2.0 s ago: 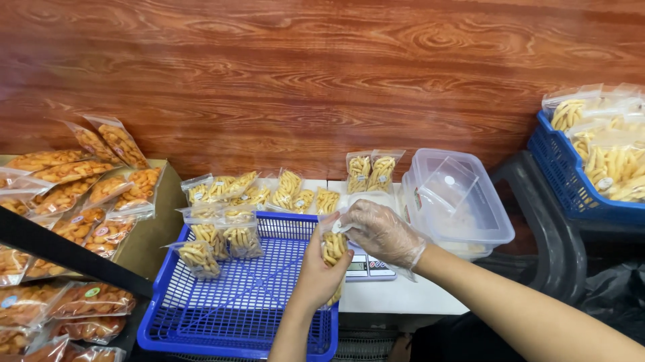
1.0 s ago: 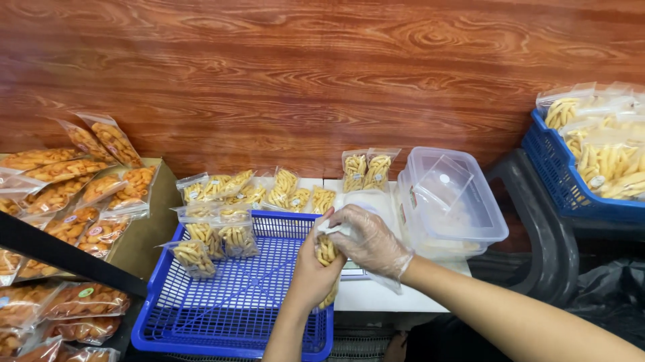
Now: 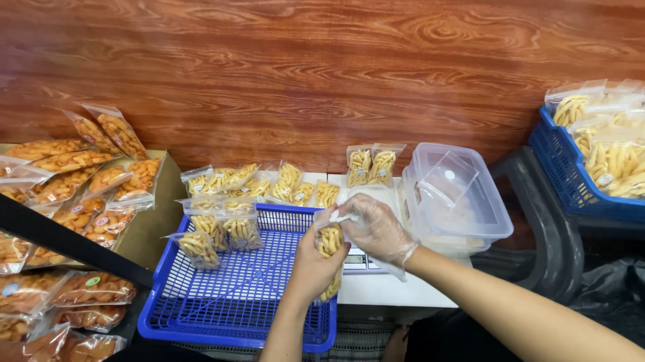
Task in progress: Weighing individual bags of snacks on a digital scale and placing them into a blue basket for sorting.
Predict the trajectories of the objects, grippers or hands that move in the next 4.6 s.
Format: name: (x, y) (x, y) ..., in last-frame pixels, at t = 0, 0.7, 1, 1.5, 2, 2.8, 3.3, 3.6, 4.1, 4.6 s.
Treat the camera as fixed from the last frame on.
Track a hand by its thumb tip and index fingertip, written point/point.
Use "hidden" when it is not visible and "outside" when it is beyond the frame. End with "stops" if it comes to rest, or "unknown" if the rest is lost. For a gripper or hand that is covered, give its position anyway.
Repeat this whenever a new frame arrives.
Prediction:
clear bag of yellow snack sticks: (330, 251) (318, 273) (316, 262) (303, 256) (337, 249) (326, 253) (307, 253) (318, 262) (312, 244) (317, 246)
white tissue: (340, 215) (317, 248) (312, 272) (312, 295) (346, 216) (328, 224) (305, 242) (309, 234) (304, 275) (310, 264)
left hand: (349, 246)/(338, 209) (293, 219)/(326, 216) (292, 220)/(314, 212) (268, 224)/(288, 215) (329, 234)/(301, 219) (300, 214)/(321, 205) (278, 213)/(319, 207) (296, 218)/(328, 215) (271, 224)/(318, 219) (284, 219)/(324, 217)
right hand: (343, 223)/(340, 218) (324, 252)/(318, 245) (321, 272)/(315, 267) (319, 294)/(312, 292) (337, 224)/(333, 215) (331, 233)/(323, 219) (327, 248)/(308, 241) (328, 246)/(309, 232) (316, 276)/(304, 270) (317, 269)/(306, 263)

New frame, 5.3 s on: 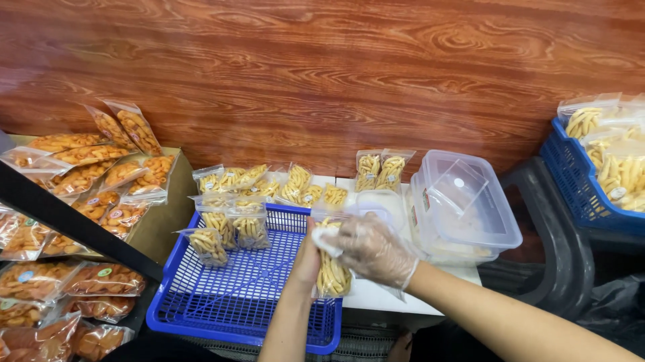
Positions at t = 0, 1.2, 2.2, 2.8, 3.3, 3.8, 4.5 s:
clear bag of yellow snack sticks: (332, 259) (330, 264) (327, 255) (340, 237) (363, 210) (390, 197) (384, 218)
white tissue: (326, 239) (331, 226) (357, 214) hidden hidden hidden hidden
left hand: (313, 218)/(344, 216) (352, 253)/(343, 225) (346, 250)/(335, 223) (358, 240)/(339, 215) (357, 244)/(327, 198) (343, 232)/(318, 202) (344, 234)/(324, 208)
right hand: (334, 255)/(326, 243) (347, 237)/(333, 225) (367, 217)/(352, 213) (383, 200)/(370, 194) (384, 189)/(379, 188) (405, 192)/(399, 185) (399, 212)/(401, 198)

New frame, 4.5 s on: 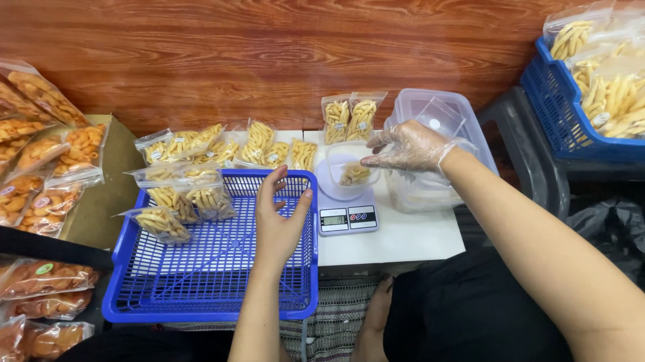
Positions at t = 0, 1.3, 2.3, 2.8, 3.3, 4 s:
clear bag of yellow snack sticks: (354, 172) (355, 172) (226, 227) (204, 219) (200, 225) (201, 224)
left hand: (310, 195)/(285, 168) (303, 190)/(276, 166) (432, 282)/(432, 261) (429, 276)/(432, 250) (426, 270)/(428, 245) (389, 264)/(388, 242)
right hand: (369, 164)/(371, 148) (363, 179)/(363, 160) (233, 217)/(237, 212) (218, 203)/(227, 209) (197, 212)/(218, 198) (272, 130)/(280, 138)

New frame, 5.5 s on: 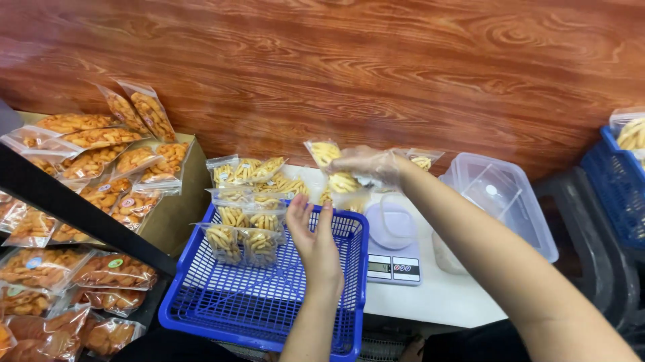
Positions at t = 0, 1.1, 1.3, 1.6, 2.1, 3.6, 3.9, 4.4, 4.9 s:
clear bag of yellow snack sticks: (335, 169) (346, 224) (352, 224) (351, 226) (352, 228) (350, 238) (360, 244) (359, 238) (366, 236)
white tissue: (367, 181) (373, 220) (377, 215) (380, 217) (355, 229) (362, 247) (379, 209) hidden hidden
left hand: (332, 206)/(306, 196) (338, 215)/(343, 200) (342, 217)/(351, 203) (334, 213)/(362, 205) (337, 217)/(366, 213) (336, 225)/(346, 213) (354, 235)/(352, 213) (310, 225)/(353, 213) (315, 226)/(355, 212)
right hand: (325, 176)/(328, 174) (364, 223)/(363, 208) (370, 216)/(369, 209) (371, 219)/(369, 211) (358, 246)/(352, 241) (368, 252)/(360, 249) (377, 225)/(372, 223) (360, 271)/(356, 267) (354, 276)/(353, 277)

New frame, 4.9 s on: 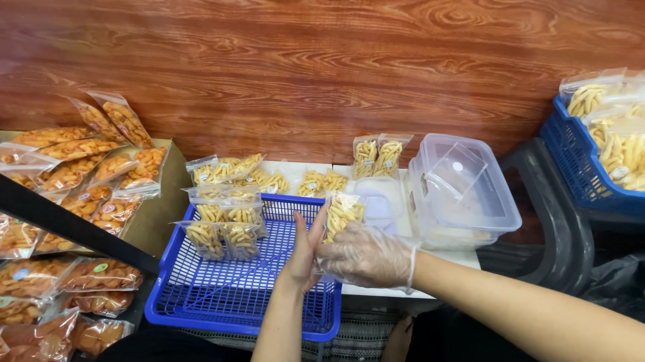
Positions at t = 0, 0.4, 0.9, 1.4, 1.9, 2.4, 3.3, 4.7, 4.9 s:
clear bag of yellow snack sticks: (340, 223) (334, 218) (327, 226) (328, 221) (329, 235) (320, 222) (327, 224) (319, 225) (315, 222)
white tissue: hidden hidden hidden (349, 208) (330, 219) (314, 271) (343, 199) (343, 197) (324, 226)
left hand: (289, 217)/(331, 201) (293, 215)/(328, 197) (302, 214)/(323, 201) (316, 212)/(338, 208) (308, 213)/(332, 202) (281, 216)/(317, 195) (315, 242)/(326, 202) (299, 233)/(320, 202) (294, 233)/(314, 205)
right hand: (328, 261)/(328, 263) (321, 250)/(322, 248) (328, 263)/(326, 260) (343, 213)/(341, 199) (327, 227)/(324, 217) (316, 269)/(319, 262) (336, 214)/(338, 203) (337, 211)/(344, 206) (327, 227)/(335, 222)

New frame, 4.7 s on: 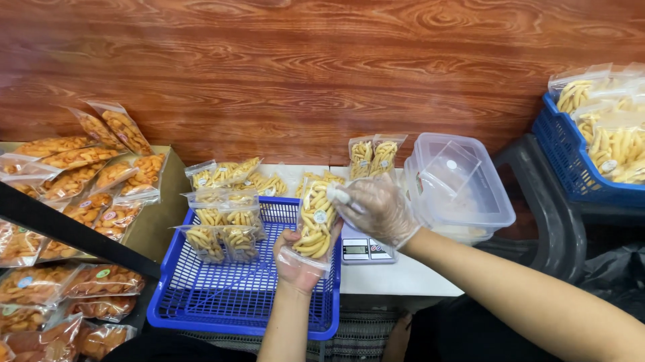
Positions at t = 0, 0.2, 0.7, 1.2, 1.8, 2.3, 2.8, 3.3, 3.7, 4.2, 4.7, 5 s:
clear bag of yellow snack sticks: (315, 223) (312, 220) (311, 220) (318, 220) (328, 216) (324, 223) (333, 230) (313, 214) (296, 201) (280, 208) (274, 208) (275, 209)
white tissue: (338, 195) (320, 224) (340, 196) (333, 198) (319, 228) (336, 193) (364, 197) hidden hidden hidden (298, 200) (305, 191)
left hand: (297, 232)/(317, 201) (291, 232)/(310, 204) (295, 233)/(317, 199) (304, 231)/(319, 199) (311, 225)/(325, 201) (305, 227)/(323, 199) (318, 219)/(330, 211) (302, 207)/(322, 211) (271, 219)/(280, 233) (298, 227)/(283, 224) (288, 227)/(273, 226) (288, 227)/(274, 225)
right hand: (332, 209)/(339, 204) (323, 225)/(330, 220) (332, 207)/(340, 205) (328, 211)/(339, 210) (319, 230)/(334, 228) (340, 201)/(347, 197) (360, 200)/(345, 192) (312, 258)/(317, 255) (314, 189)/(312, 185) (295, 197)/(292, 193) (286, 201)/(283, 197) (288, 195)/(292, 186)

